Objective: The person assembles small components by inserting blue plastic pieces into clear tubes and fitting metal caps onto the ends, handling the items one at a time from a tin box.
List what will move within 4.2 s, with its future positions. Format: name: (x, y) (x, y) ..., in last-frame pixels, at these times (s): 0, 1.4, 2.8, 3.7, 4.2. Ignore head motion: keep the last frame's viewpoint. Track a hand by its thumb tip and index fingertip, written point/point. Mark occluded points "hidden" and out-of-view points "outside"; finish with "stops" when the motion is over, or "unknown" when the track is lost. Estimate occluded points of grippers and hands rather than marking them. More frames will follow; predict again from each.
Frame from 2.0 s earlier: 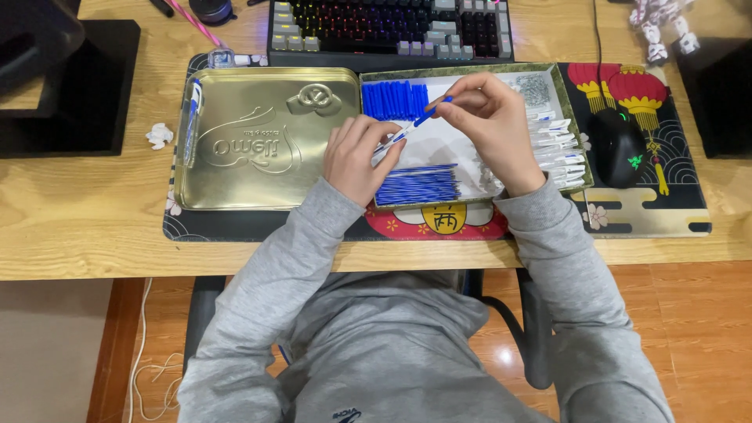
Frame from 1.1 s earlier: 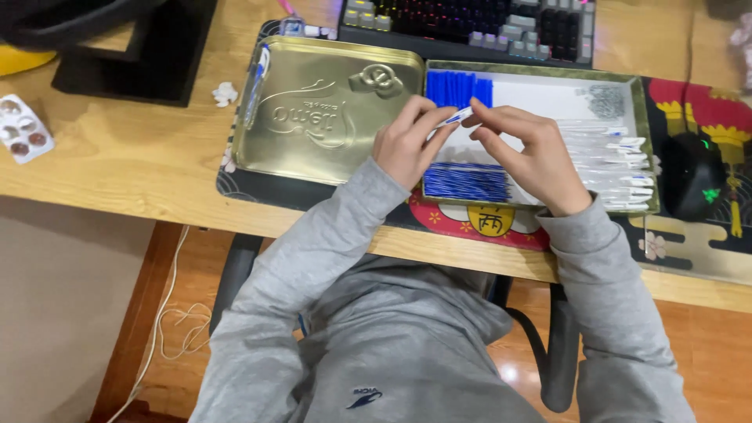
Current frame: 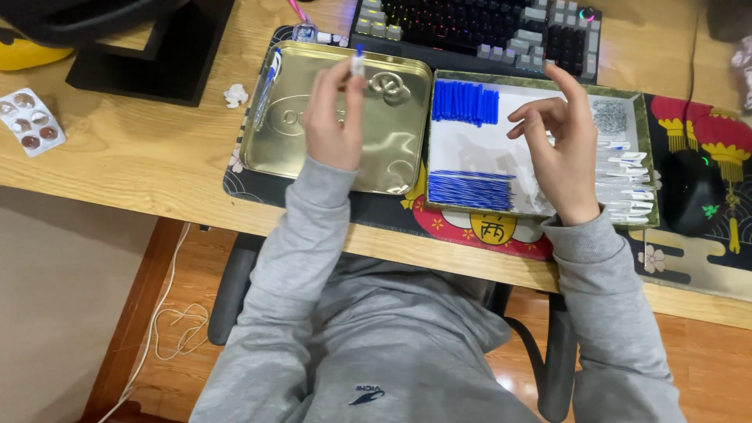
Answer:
clear pen barrel with white clip: (355, 73) (283, 92) (268, 89) (265, 92) (268, 102)
clear pen barrel with white clip: hidden hidden hidden (568, 135) (527, 123)
left hand: (360, 81)/(360, 62) (274, 107)/(274, 103) (281, 109)/(277, 106) (285, 106)/(285, 100) (413, 107)/(414, 91)
right hand: (529, 110)/(544, 68) (514, 115)/(519, 77) (531, 160)/(527, 154) (552, 147)/(549, 138) (544, 111)/(554, 104)

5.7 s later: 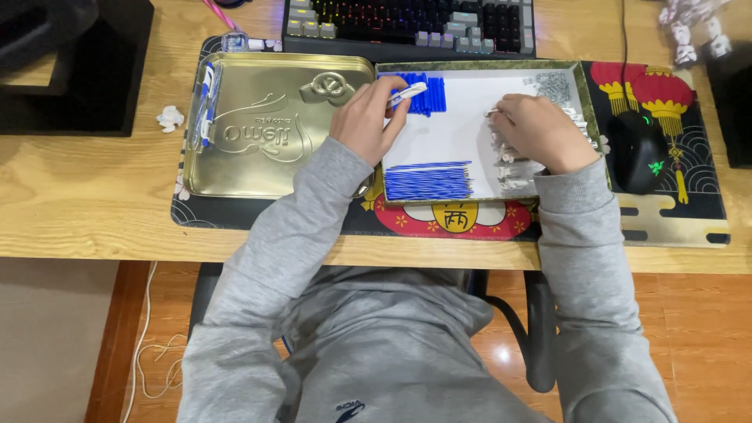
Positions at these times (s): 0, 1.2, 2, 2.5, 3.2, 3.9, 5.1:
clear pen barrel with white clip: (396, 99) (402, 109) (406, 109) (405, 103) (410, 109) (414, 117) (417, 117)
small metal spring: hidden hidden hidden hidden hidden (482, 88) (442, 114)
left hand: (405, 101)/(403, 88) (410, 112)/(411, 100) (412, 113)/(412, 101) (412, 107)/(412, 95) (415, 113)/(418, 101) (433, 129)/(429, 109) (430, 121)/(423, 121)
right hand: (496, 114)/(504, 132) (532, 101)/(543, 122) (559, 96)/(544, 98) (597, 78)/(585, 62) (579, 85)/(561, 73) (498, 86)/(492, 80) (446, 119)/(442, 109)

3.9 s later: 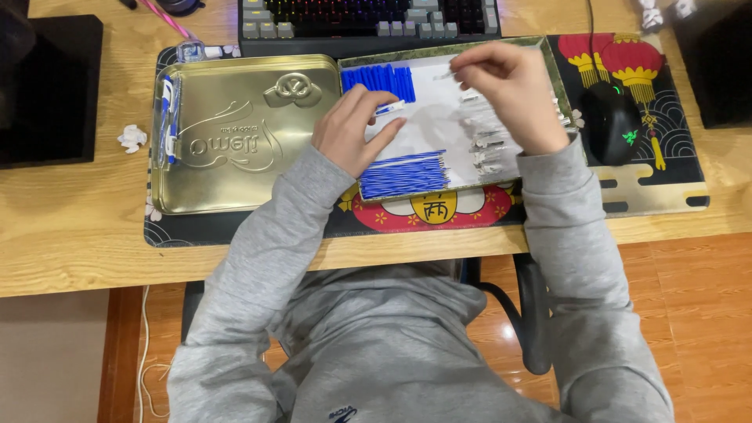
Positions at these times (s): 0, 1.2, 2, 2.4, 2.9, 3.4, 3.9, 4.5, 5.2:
clear pen barrel with white clip: (378, 112) (381, 111) (385, 115) (392, 126) (391, 130) (394, 113) (395, 117) (387, 113) (387, 116)
small metal spring: (444, 75) (405, 106) hidden hidden (415, 100) (417, 103) (412, 109) hidden hidden
left hand: (399, 121)/(393, 101) (395, 114)/(388, 115) (394, 119)/(391, 107) (396, 125)/(401, 121) (409, 129)/(407, 105) (402, 117)/(409, 103) (405, 120)/(408, 108) (400, 113)/(401, 104) (400, 114)/(401, 106)
right hand: (460, 71)/(452, 65) (410, 110)/(404, 101) (543, 60)/(541, 52) (415, 129)/(404, 121) (425, 103)/(418, 97) (426, 104)/(417, 97) (418, 110)/(412, 112) (411, 162)/(411, 151) (416, 154)/(417, 151)

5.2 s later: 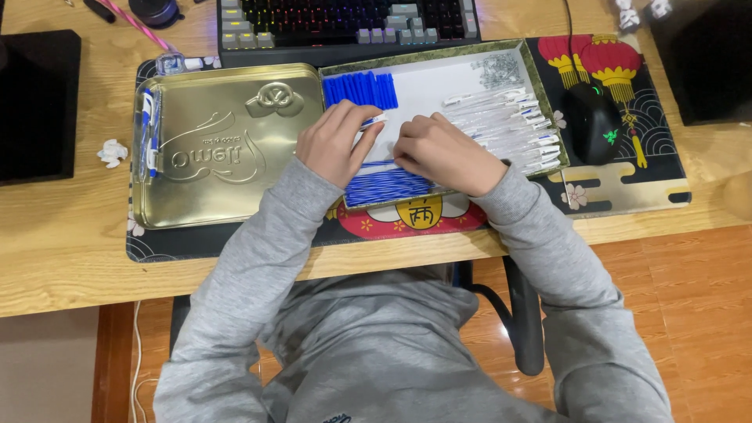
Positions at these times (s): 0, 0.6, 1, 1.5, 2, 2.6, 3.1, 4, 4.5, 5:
clear pen barrel with white clip: (367, 125) (368, 126) (368, 124) (362, 118) (362, 115) (358, 109) (362, 113) (351, 112) stops
thin blue ink refill: (382, 162) (384, 162) (384, 163) (392, 132) (391, 110) (397, 97) (393, 105) hidden hidden hidden
blue plastic pen plunger: hidden hidden hidden hidden hidden hidden hidden (386, 90) (389, 91) (403, 91)
left hand: (379, 123)/(380, 115) (380, 125)/(382, 117) (380, 124)/(383, 116) (370, 122)/(375, 109) (360, 120)/(374, 100) (363, 111)/(367, 96) (366, 114)/(370, 103) (362, 112)/(358, 102) (368, 113)/(364, 105) (366, 113)/(363, 106)
right hand: (398, 161)/(400, 158) (398, 163)/(402, 161) (397, 167)/(402, 164) (407, 133)/(402, 129) (418, 101)/(403, 92) (421, 94)/(412, 89) (420, 99)/(408, 91) (382, 109)/(384, 70) (393, 112)/(387, 89) (409, 110)/(409, 108)

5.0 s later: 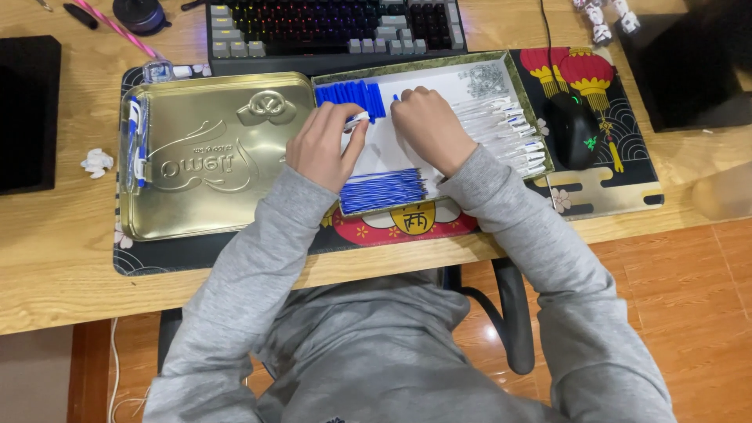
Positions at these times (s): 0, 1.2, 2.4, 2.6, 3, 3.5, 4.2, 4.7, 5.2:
clear pen barrel with white clip: (353, 122) (336, 134) (338, 137) (335, 133) (311, 157) (244, 113) (174, 115) (144, 118) (131, 119)
blue plastic pen plunger: (396, 100) (371, 119) (379, 122) (374, 117) (372, 141) (292, 83) (206, 100) (142, 97) (132, 99)
left hand: (365, 122)/(361, 115) (362, 124)/(360, 117) (367, 127)/(365, 119) (362, 122)/(360, 115) (378, 141)/(378, 134) (285, 103)/(293, 77) (205, 132)/(207, 120) (175, 141)/(183, 142) (187, 126)/(179, 146)
right hand: (402, 118)/(402, 116) (386, 120)/(371, 110) (381, 130)/(367, 93) (393, 118)/(390, 103) (384, 139)/(383, 133) (391, 111)/(384, 101) (391, 118)/(386, 114) (388, 122)/(384, 117) (399, 117)/(393, 112)

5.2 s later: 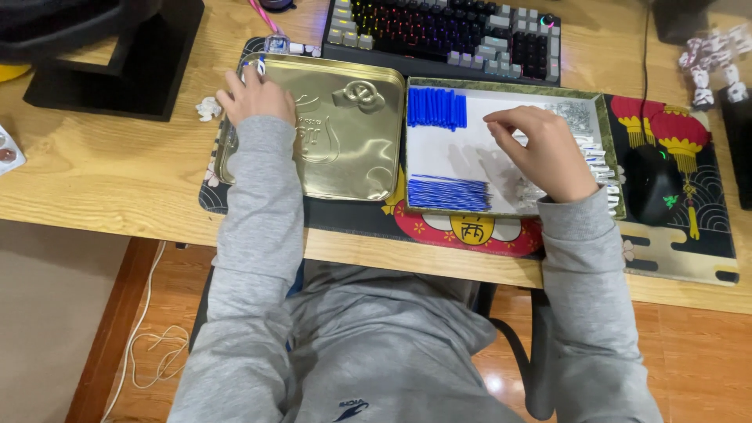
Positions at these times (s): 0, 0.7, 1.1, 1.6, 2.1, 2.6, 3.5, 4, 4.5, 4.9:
clear pen barrel with white clip: hidden (547, 139) (549, 138) (466, 121) (409, 112) (402, 112) (398, 136) (401, 136) (410, 149) (410, 144)
small metal spring: hidden hidden hidden hidden hidden hidden hidden (485, 123) (446, 149) (442, 143)
left hand: (289, 97)/(277, 113) (322, 97)/(309, 76) (367, 108)/(374, 91) (418, 134)/(416, 123) (405, 104)/(403, 102) (412, 122)/(395, 118) (411, 141)/(395, 133) (419, 141)/(410, 131) (426, 153)/(421, 142) (426, 148)/(420, 137)
right hand: (491, 128)/(485, 123) (534, 151)/(536, 138) (540, 140)/(538, 134) (486, 127)/(495, 114) (449, 161)/(447, 135) (536, 129)/(539, 127) (570, 115)/(566, 116) (494, 128)/(493, 116) (455, 145)/(442, 136) (454, 144)/(444, 135)

